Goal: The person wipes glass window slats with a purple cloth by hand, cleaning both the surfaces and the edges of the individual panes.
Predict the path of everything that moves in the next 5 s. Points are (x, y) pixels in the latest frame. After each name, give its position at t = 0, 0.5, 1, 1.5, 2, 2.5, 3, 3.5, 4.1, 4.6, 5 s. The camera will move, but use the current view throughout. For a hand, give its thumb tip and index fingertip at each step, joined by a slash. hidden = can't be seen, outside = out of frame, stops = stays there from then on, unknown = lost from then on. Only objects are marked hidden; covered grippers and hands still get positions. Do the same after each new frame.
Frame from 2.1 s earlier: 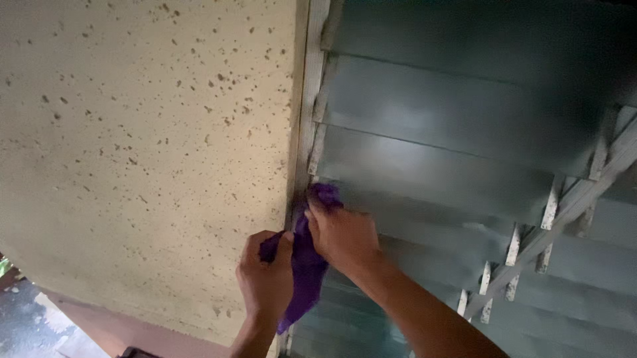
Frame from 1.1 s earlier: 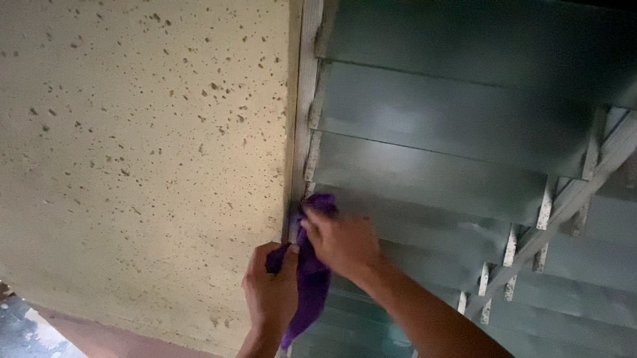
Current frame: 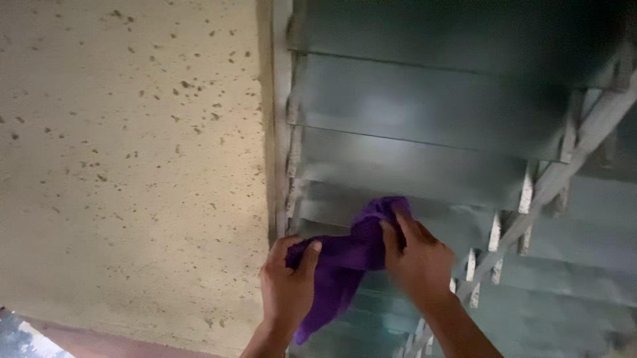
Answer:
purple cloth: (341, 259) (351, 276) (298, 281) (292, 284) (286, 289) (342, 281) (418, 289) (424, 292) (418, 295) (389, 291) (357, 280)
left hand: (316, 244)/(303, 242) (331, 255)/(320, 255) (282, 260)/(273, 263) (276, 260)/(267, 263) (272, 266)/(263, 267) (322, 259)/(310, 259) (406, 275)/(391, 271) (408, 277)/(394, 270) (403, 280)/(390, 274) (380, 279)/(367, 279) (346, 257)/(334, 260)
right hand: (387, 224)/(396, 208) (398, 259)/(406, 242) (297, 241)/(314, 215) (289, 230)/(300, 222) (295, 259)/(296, 222) (374, 241)/(387, 240) (460, 252)/(466, 257) (468, 264)/(477, 248) (460, 272)/(469, 259) (405, 268)/(413, 250) (372, 234)/(390, 241)

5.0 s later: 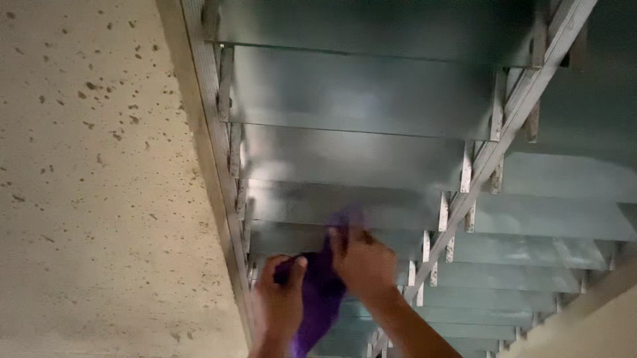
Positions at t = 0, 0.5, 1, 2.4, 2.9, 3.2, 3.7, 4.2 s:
purple cloth: (320, 280) (286, 283) (255, 294) (364, 289) (331, 273) (291, 279) (308, 271) (311, 270)
left hand: (306, 259)/(295, 263) (268, 261)/(262, 263) (233, 274)/(228, 281) (346, 275)/(332, 278) (313, 255)/(298, 255) (268, 255)/(262, 260) (278, 254)/(269, 260) (282, 255)/(277, 262)
right hand: (333, 233)/(352, 237) (286, 235)/(302, 220) (251, 253)/(259, 229) (392, 259)/(400, 243) (351, 223)/(379, 192) (284, 219)/(301, 188) (358, 252)/(367, 231) (372, 240)/(366, 255)

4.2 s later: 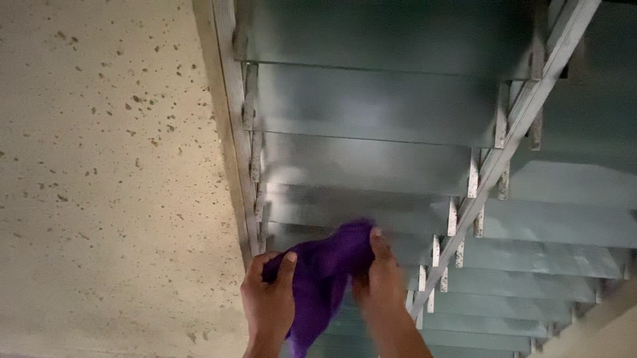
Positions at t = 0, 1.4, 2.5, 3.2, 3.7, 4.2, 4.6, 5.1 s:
purple cloth: (320, 271) (299, 251) (351, 253) (407, 264) (407, 242) (388, 234) (347, 233) (340, 234)
left hand: (293, 256)/(288, 262) (273, 243)/(270, 237) (331, 248)/(326, 239) (388, 251)/(384, 246) (378, 225)/(376, 223) (353, 228)/(350, 223) (315, 231)/(310, 223) (301, 234)/(298, 228)
right hand: (379, 242)/(373, 257) (368, 215)/(329, 206) (421, 223)/(391, 207) (462, 248)/(446, 233) (479, 212)/(463, 195) (442, 206)/(443, 177) (387, 195)/(377, 177) (398, 209)/(398, 196)

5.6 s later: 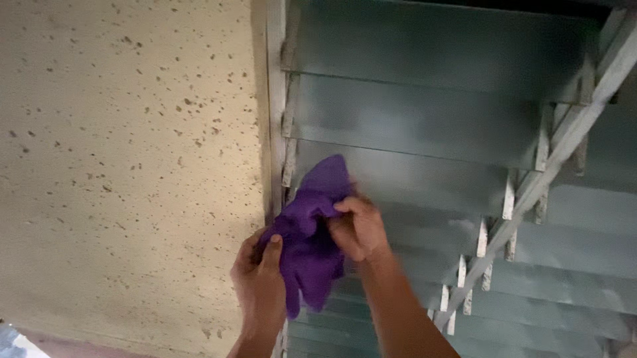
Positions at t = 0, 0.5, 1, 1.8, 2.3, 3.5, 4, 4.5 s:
purple cloth: (312, 234) (317, 230) (297, 238) (372, 230) (323, 200) (396, 202) (428, 242) (386, 285)
left hand: (275, 237)/(275, 228) (277, 237)/(276, 228) (264, 240)/(263, 232) (325, 212)/(323, 209) (280, 198)/(279, 193) (355, 200)/(355, 196) (385, 210)/(382, 215) (411, 219)/(407, 213)
right hand: (338, 201)/(327, 182) (361, 210)/(356, 185) (329, 203)/(318, 173) (454, 211)/(439, 195) (367, 160)/(361, 131) (465, 180)/(465, 158) (518, 229)/(508, 200) (406, 231)/(398, 218)

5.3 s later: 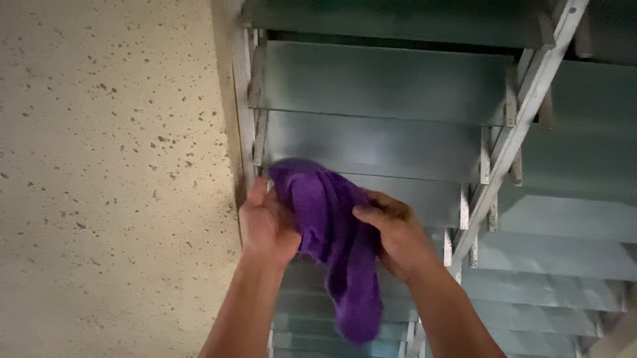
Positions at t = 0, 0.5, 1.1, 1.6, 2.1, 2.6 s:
purple cloth: (334, 234) (331, 234) (387, 219) (447, 238) (469, 233) (439, 228)
left hand: (264, 179)/(295, 172) (246, 155)/(283, 150) (266, 164)/(342, 148) (354, 170)/(430, 163) (382, 162)/(456, 146) (338, 161)/(400, 147)
right hand: (361, 209)/(351, 197) (364, 236)/(359, 236) (438, 209)/(411, 211) (503, 241)/(478, 223) (521, 237)/(495, 224) (488, 236)/(461, 224)

